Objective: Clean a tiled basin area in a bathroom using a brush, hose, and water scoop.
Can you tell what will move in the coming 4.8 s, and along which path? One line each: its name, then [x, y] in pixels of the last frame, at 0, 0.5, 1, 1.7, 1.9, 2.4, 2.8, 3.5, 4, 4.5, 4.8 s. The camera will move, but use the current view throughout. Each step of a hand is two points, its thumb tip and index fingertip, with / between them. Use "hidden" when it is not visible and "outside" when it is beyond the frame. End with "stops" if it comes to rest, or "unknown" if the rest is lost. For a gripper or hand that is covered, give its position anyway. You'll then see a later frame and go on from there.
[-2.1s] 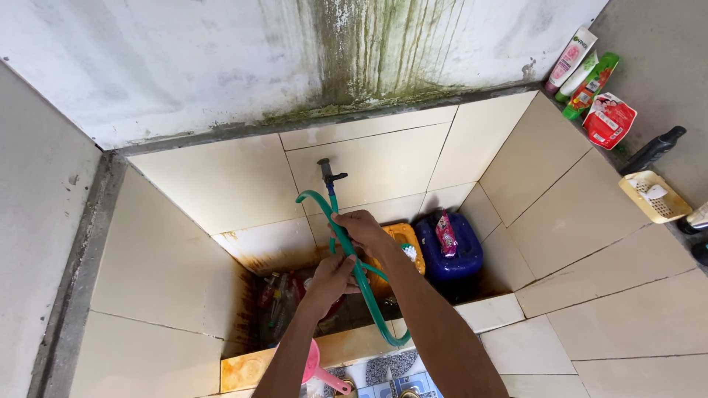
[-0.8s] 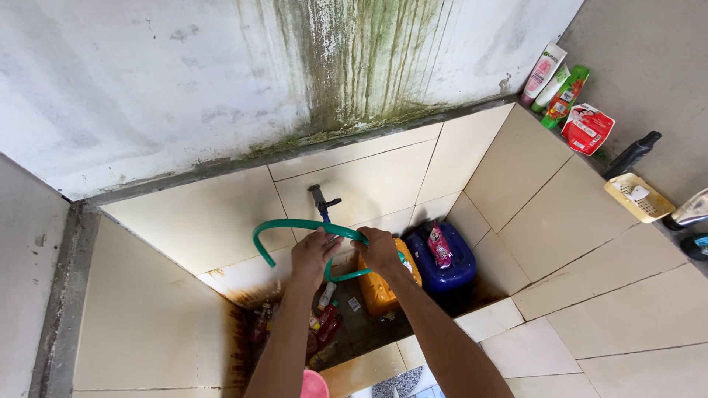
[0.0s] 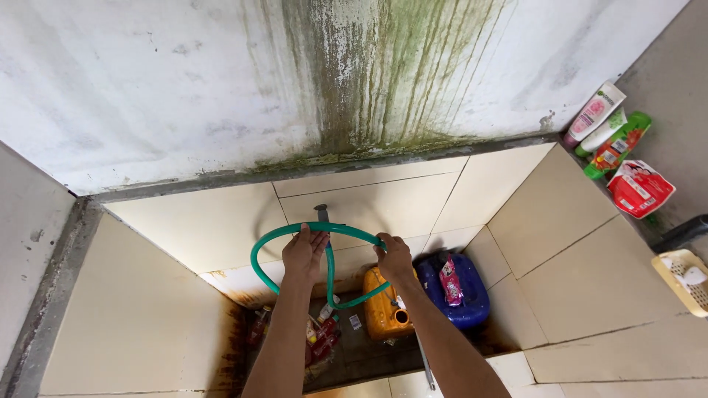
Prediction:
green hose: [321, 228] [321, 210] [308, 217] [322, 210] stops
left hand: [305, 225]/[313, 227] [320, 230]/[309, 216] [324, 242]/[314, 224] [331, 253]/[313, 223] [327, 257]/[311, 230] [327, 274]/[313, 248] [343, 297]/[333, 274] [388, 326]/[377, 301] [396, 377]/[379, 354] outside outside
right hand: [377, 246]/[377, 236] [347, 220]/[346, 213] [335, 227]/[333, 223] [341, 243]/[341, 237] [344, 250]/[346, 242] [348, 269]/[351, 259] [365, 297]/[371, 286] [426, 328]/[428, 317] [428, 372]/[427, 358] outside outside

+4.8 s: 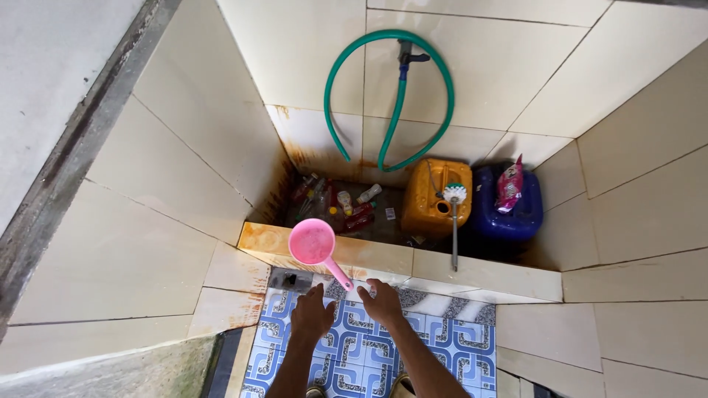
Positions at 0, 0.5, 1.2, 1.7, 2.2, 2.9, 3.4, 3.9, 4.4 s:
pink water scoop: [313, 243] [313, 243] [316, 248] [361, 273] [444, 289] [444, 283] [404, 266] [362, 250] [322, 238]
left hand: [333, 303]/[320, 284] [320, 308]/[310, 288] [316, 316]/[308, 295] [340, 313]/[334, 291] [394, 330]/[387, 299] [382, 328]/[374, 299] [353, 322]/[343, 294] [323, 313]/[312, 288] [296, 310]/[284, 286]
right hand: [359, 288]/[367, 281] [340, 284]/[359, 265] [329, 282]/[332, 287] [369, 303]/[371, 310] [430, 315]/[434, 322] [431, 309]/[437, 313] [401, 295]/[406, 298] [366, 280]/[372, 285] [329, 269]/[339, 272]

